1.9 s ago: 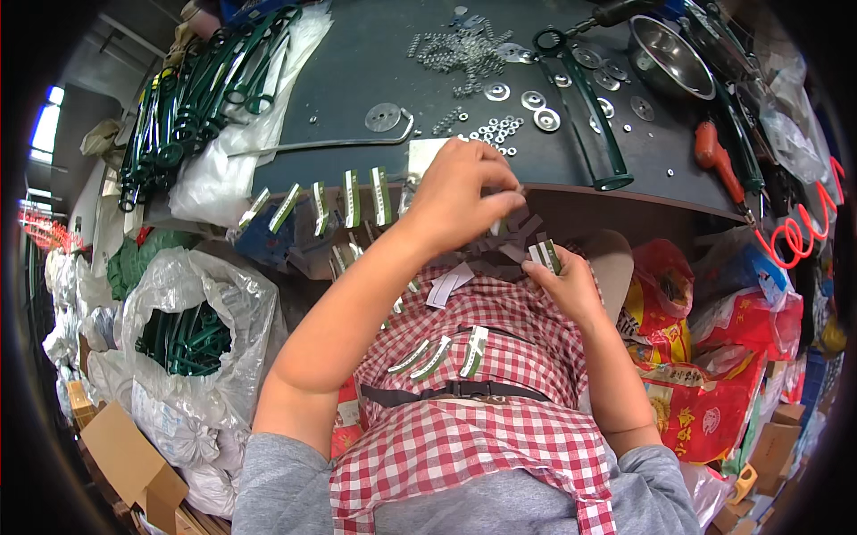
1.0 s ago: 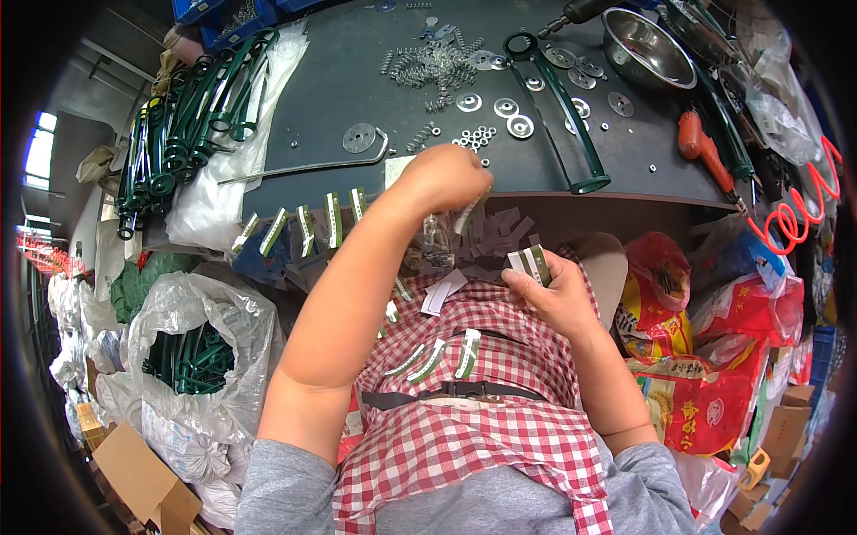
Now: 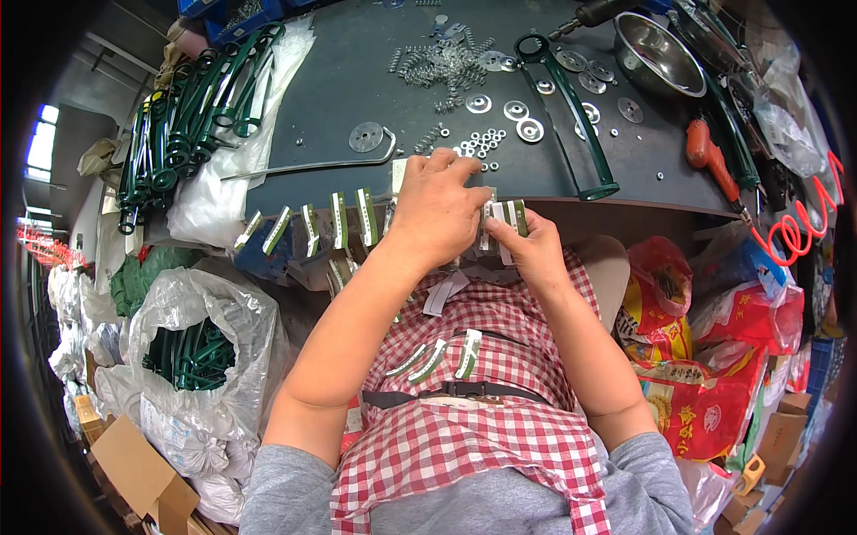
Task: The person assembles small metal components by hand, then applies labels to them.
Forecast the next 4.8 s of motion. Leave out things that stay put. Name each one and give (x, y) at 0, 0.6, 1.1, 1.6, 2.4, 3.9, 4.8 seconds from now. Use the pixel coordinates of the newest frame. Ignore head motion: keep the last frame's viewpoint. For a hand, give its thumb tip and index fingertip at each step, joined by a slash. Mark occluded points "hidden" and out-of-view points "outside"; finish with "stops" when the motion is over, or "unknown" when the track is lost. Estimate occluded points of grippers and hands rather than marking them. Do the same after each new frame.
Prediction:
green and white label: (510, 218) (555, 274) (588, 317) (586, 334) (535, 288) (490, 339) (532, 357)
green and white label: hidden hidden (542, 344) (527, 340) (507, 357) (392, 282) (392, 282)
left hand: (469, 205)/(487, 192) (531, 272)/(531, 258) (518, 345)/(526, 332) (527, 348)/(520, 330) (485, 360)/(490, 355) (465, 343)/(457, 337) (472, 392)/(459, 385)
right hand: (492, 223)/(490, 218) (522, 281)/(520, 275) (558, 325)/(541, 337) (539, 344)/(529, 355) (509, 299)/(506, 311) (459, 360)/(463, 346) (484, 383)/(479, 383)

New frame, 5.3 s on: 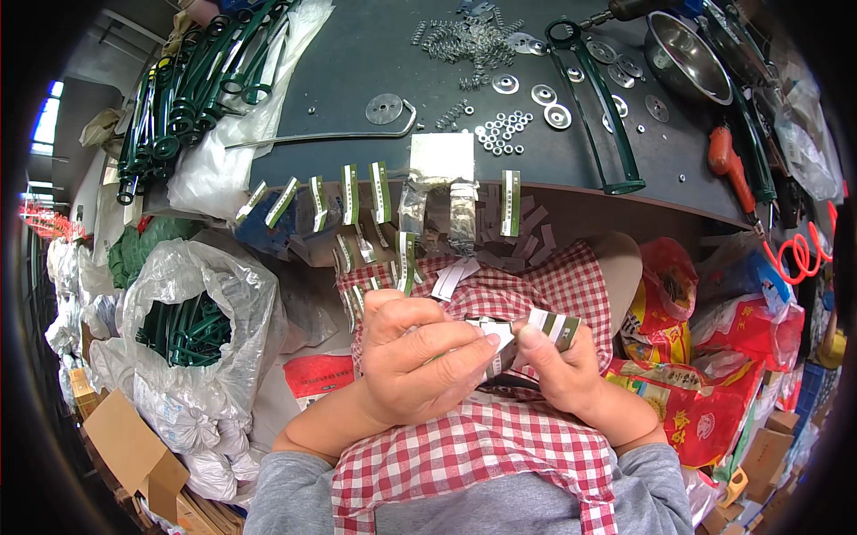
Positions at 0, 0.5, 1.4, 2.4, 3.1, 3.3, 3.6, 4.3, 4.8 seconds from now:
green metal caulking gun frame: (599, 106) (599, 106) (599, 106) (599, 106) (599, 106) (599, 106) (599, 106) (618, 109) (585, 167)
green and white label: (554, 328) (575, 264) (597, 286) (580, 358) (564, 315) (554, 311) (503, 397) (436, 252) (479, 261)
green and white label: (497, 341) (567, 271) (547, 194) stops
left hand: (482, 360)/(493, 341) (547, 254)/(560, 232) (590, 293)/(589, 278) (560, 369)/(571, 358) (550, 322)/(561, 312) (540, 329)/(552, 323) (517, 385)/(496, 369) (411, 232)/(406, 210) (456, 239)/(448, 218)
right hand: (517, 334)/(503, 346) (556, 268)/(559, 277) (550, 305)/(545, 299) (589, 355)/(583, 363) (581, 300)/(562, 312) (565, 302)/(552, 312) (587, 271)/(591, 270) (621, 126)/(620, 130) (567, 176)/(574, 176)

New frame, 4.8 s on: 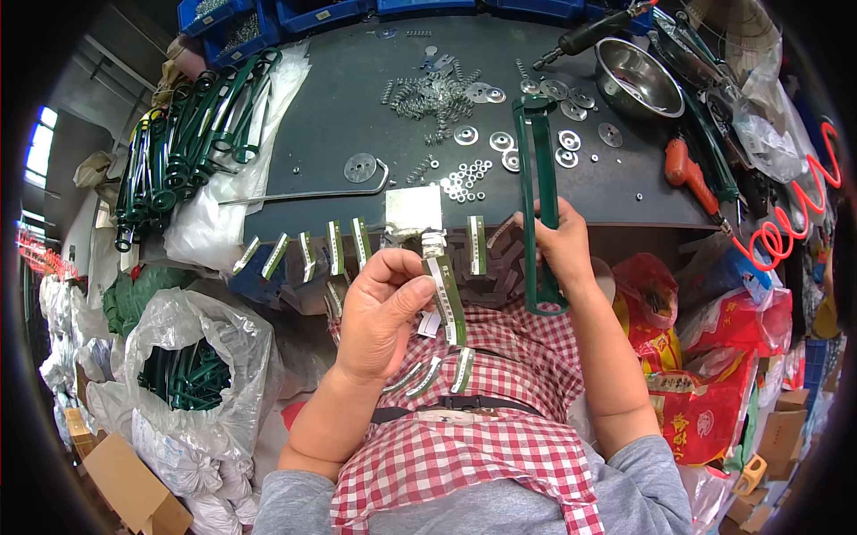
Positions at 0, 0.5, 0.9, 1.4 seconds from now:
green metal caulking gun frame: (541, 203) (556, 227) (521, 259) (509, 265)
green and white label: (446, 298) (455, 296) (511, 333) (508, 346)
left hand: (425, 282)/(418, 265) (435, 280)/(429, 260) (504, 332)/(477, 283) (499, 346)/(473, 296)
right hand: (525, 214)/(533, 212) (543, 229)/(534, 241) (530, 287)/(497, 282) (522, 299)/(491, 311)

